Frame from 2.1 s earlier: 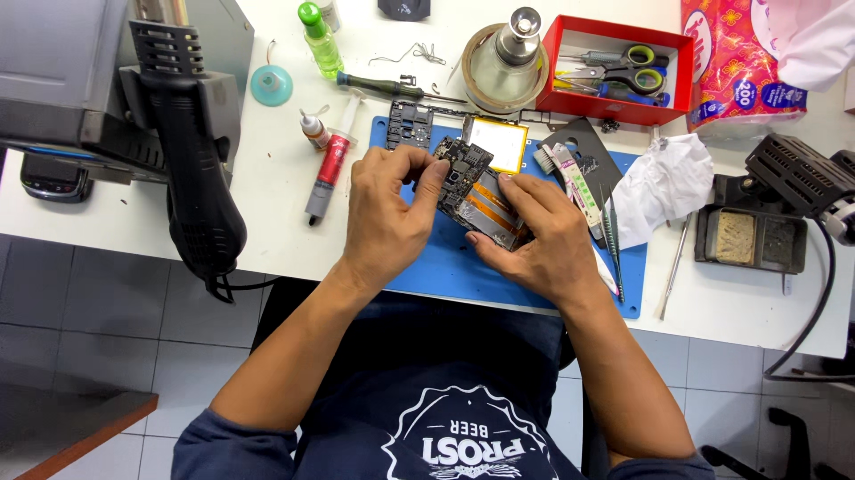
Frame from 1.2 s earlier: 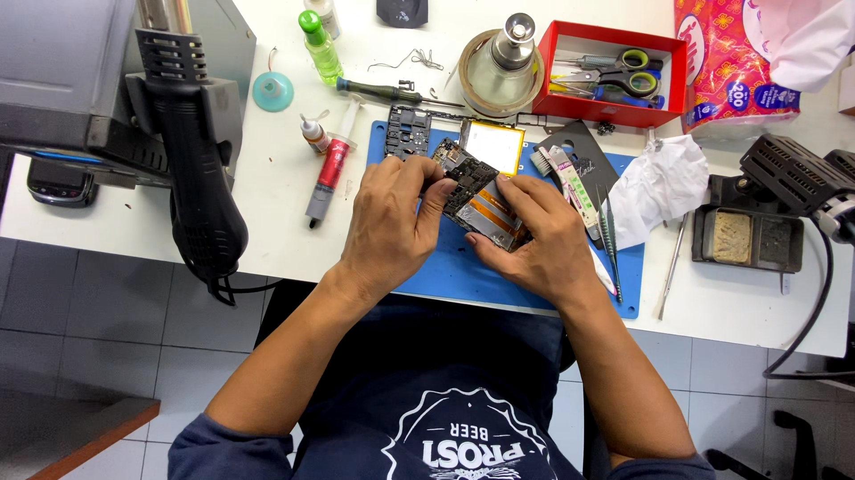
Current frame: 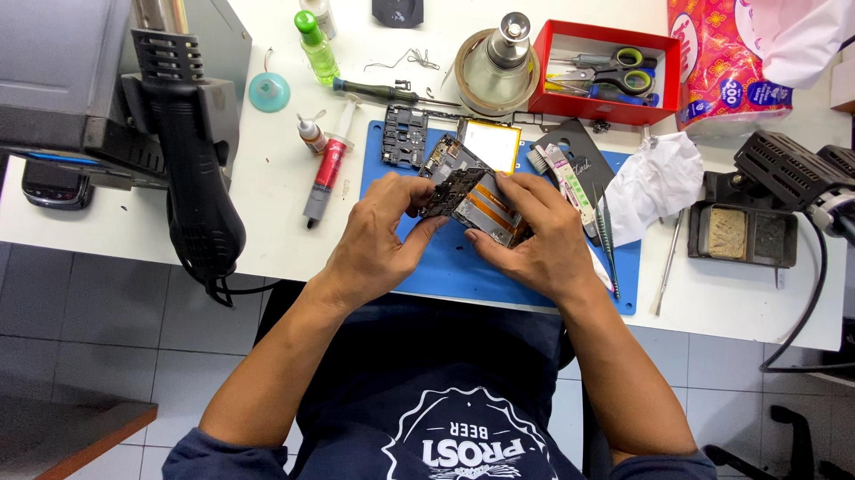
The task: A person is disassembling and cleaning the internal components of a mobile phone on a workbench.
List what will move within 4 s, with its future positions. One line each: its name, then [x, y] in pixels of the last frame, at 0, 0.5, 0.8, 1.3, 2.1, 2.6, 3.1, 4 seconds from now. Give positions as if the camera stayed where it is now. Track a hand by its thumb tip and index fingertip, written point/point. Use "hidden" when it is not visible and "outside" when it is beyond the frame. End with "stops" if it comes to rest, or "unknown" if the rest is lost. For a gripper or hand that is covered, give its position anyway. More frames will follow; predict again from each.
black phone circuit board: [452, 191] [432, 188] [408, 163] [417, 143] [478, 177] [474, 168] [478, 167] [472, 160]
phone chassis with orange ribbon cables: [480, 200] [479, 198] [459, 218] [451, 220] [463, 225] stops
left hand: [441, 215]/[440, 197] [427, 218]/[421, 203] [414, 198]/[406, 179] [410, 175]/[414, 160] [443, 154]/[480, 143] [466, 158]/[486, 129] [462, 141]/[497, 133] [471, 155]/[485, 142]
right hand: [470, 230]/[496, 177] [470, 232]/[501, 178] [458, 249]/[476, 194] [468, 231]/[479, 193] [500, 184]/[492, 187] [516, 162]/[523, 143] [509, 164]/[505, 159] [515, 160]/[508, 159]

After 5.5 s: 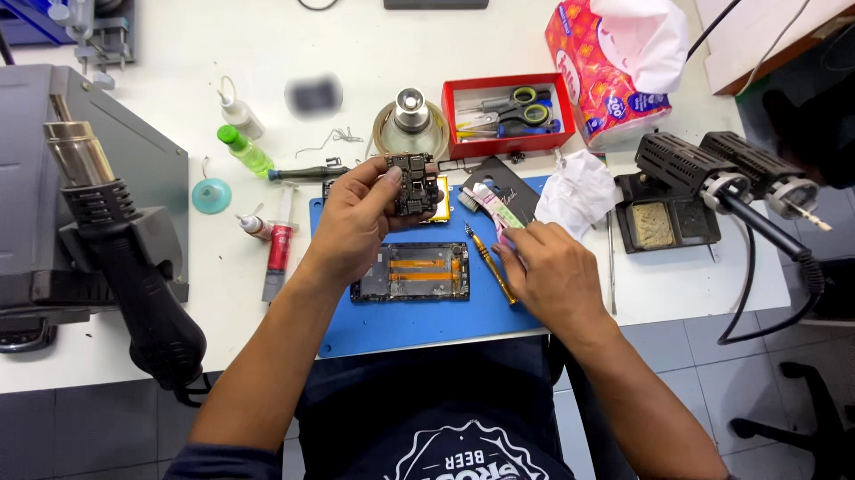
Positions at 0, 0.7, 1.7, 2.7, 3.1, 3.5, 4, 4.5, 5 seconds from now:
black phone circuit board: [413, 184] [413, 201] [381, 177] [417, 194] [414, 193] [406, 188] [414, 192] stops
pink and white toothbrush: [498, 229] [502, 215] [455, 198] [434, 242] [451, 214] [465, 177] [475, 188] [473, 185] [460, 202]
left hand: [401, 169]/[417, 163] [405, 194]/[414, 190] [359, 164]/[387, 140] [395, 192]/[414, 157] [395, 195]/[411, 162] [404, 195]/[409, 154] [410, 201]/[418, 154] stops
right hand: [499, 247]/[504, 236] [505, 231]/[511, 221] [460, 216]/[458, 199] [444, 208]/[427, 208] [433, 210]/[425, 202] [436, 200]/[433, 185] [428, 205]/[431, 198] stops

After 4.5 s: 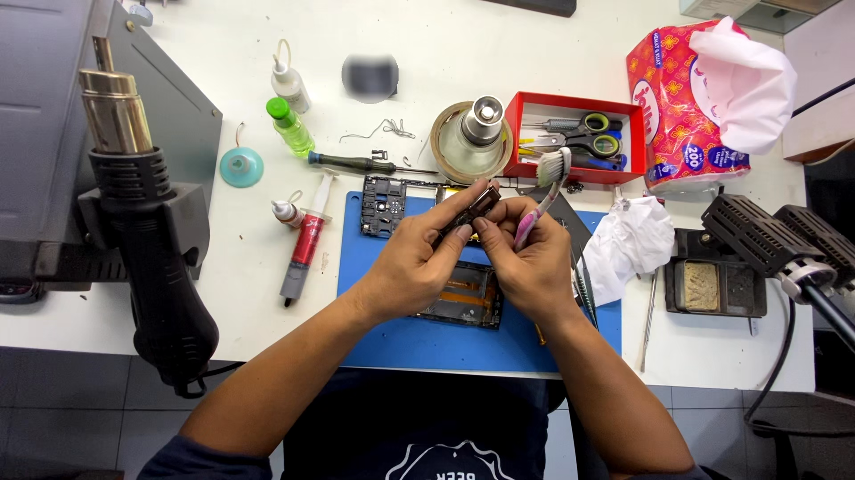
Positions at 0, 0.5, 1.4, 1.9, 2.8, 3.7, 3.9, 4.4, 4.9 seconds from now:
black phone circuit board: [469, 212] [472, 207] [474, 211] [474, 212] [475, 213] [451, 201] [446, 197] [429, 168] [438, 192]
pink and white toothbrush: [533, 215] [519, 232] [529, 242] [533, 231] [520, 228] [535, 219] [546, 213] [474, 222] [508, 205]
left hand: [460, 222]/[488, 174] [459, 219]/[486, 171] [461, 215]/[481, 165] [454, 208]/[480, 179] [457, 209]/[482, 187] [438, 184]/[455, 176] [434, 177]/[452, 174] [402, 156]/[433, 137] [417, 174]/[442, 159]
right hand: [477, 220]/[484, 221] [479, 224]/[485, 224] [478, 219]/[481, 218] [479, 216]/[481, 218] [480, 218]/[479, 224] [518, 238]/[514, 243] [512, 231]/[513, 226] [482, 228]/[471, 221] [511, 217]/[497, 214]

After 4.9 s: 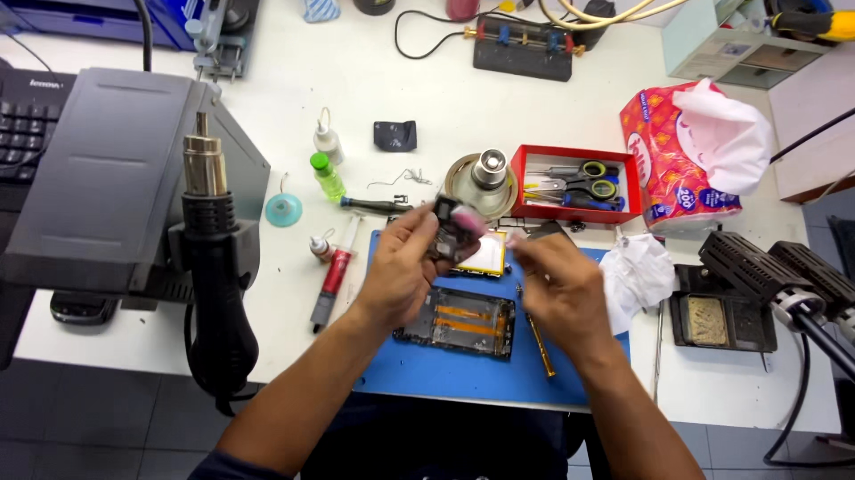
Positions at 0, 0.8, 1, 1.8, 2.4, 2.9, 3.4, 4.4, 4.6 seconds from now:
black phone circuit board: [452, 231] [450, 231] [453, 231] [432, 213] [419, 207] [438, 219] [440, 221] [448, 228] [449, 227]
pink and white toothbrush: [514, 241] [543, 242] [527, 243] [515, 282] [483, 290] [561, 243] [554, 240] [573, 250] [595, 240]
left hand: [433, 215]/[455, 202] [433, 216]/[458, 202] [436, 217]/[460, 204] [412, 205]/[436, 186] [378, 190]/[424, 178] [400, 195]/[449, 192] [406, 195]/[452, 197] [420, 203]/[464, 203] [418, 203]/[462, 202]
right hand: [518, 252]/[504, 250] [547, 247]/[539, 241] [530, 250]/[521, 239] [510, 286]/[500, 267] [497, 289]/[484, 287] [526, 255]/[519, 261] [525, 238]/[511, 251] [535, 260]/[533, 248] [553, 238]/[551, 230]

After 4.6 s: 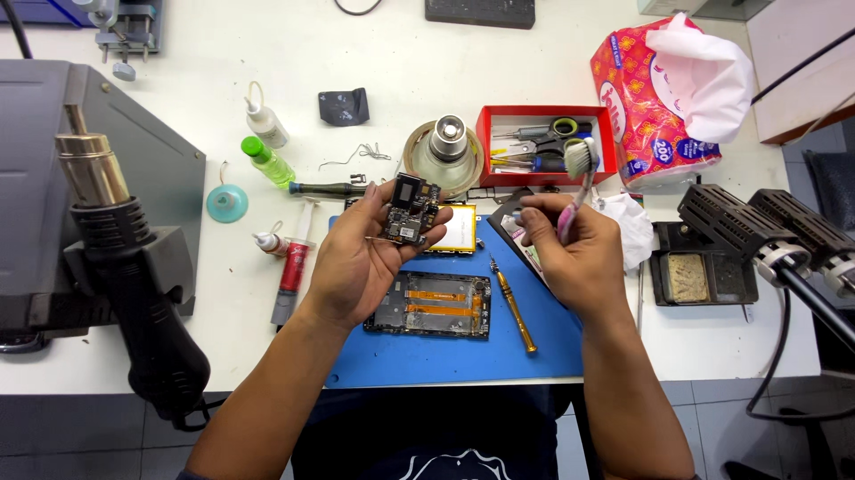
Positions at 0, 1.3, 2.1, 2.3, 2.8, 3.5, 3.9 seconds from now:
black phone circuit board: [412, 209] [403, 211] [463, 227] [451, 238] [442, 226] [445, 231] [428, 215]
pink and white toothbrush: [570, 209] [525, 212] [545, 220] [532, 220] [538, 212] [535, 215] [512, 212]
left hand: [373, 187]/[424, 180] [382, 190]/[414, 177] [454, 250]/[451, 194] [403, 198]/[466, 205] [408, 200]/[455, 197] [415, 207]/[457, 200] [392, 192]/[439, 182]
right hand: [525, 211]/[524, 202] [494, 218]/[518, 236] [491, 240]/[477, 210] [496, 234]/[471, 226] [497, 224]/[481, 211] [485, 233]/[482, 200] [521, 224]/[495, 211]

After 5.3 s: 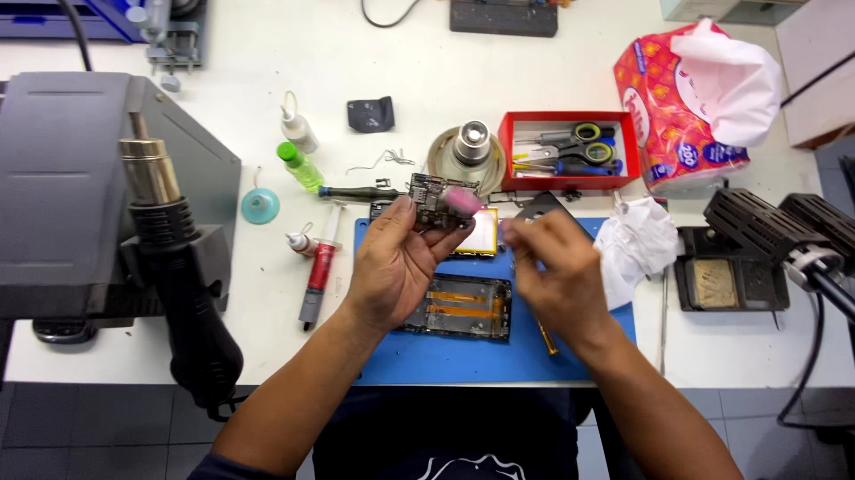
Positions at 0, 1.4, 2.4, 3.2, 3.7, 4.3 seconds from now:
black phone circuit board: [442, 201] [550, 227] [463, 316] stops
phone chassis with orange ribbon cables: [452, 307] [458, 304] [453, 232] stops
pink and white toothbrush: [505, 227] [616, 229] [493, 282] [565, 186] [543, 156] [533, 169]
left hand: [409, 203]/[435, 189] [451, 338]/[464, 281] [432, 277]/[422, 274] [445, 338]/[437, 298] stops
right hand: [510, 234]/[501, 232] [567, 240]/[575, 233] [479, 305]/[467, 300] [572, 204]/[565, 183] [553, 177]/[541, 156] [549, 188]/[534, 173]

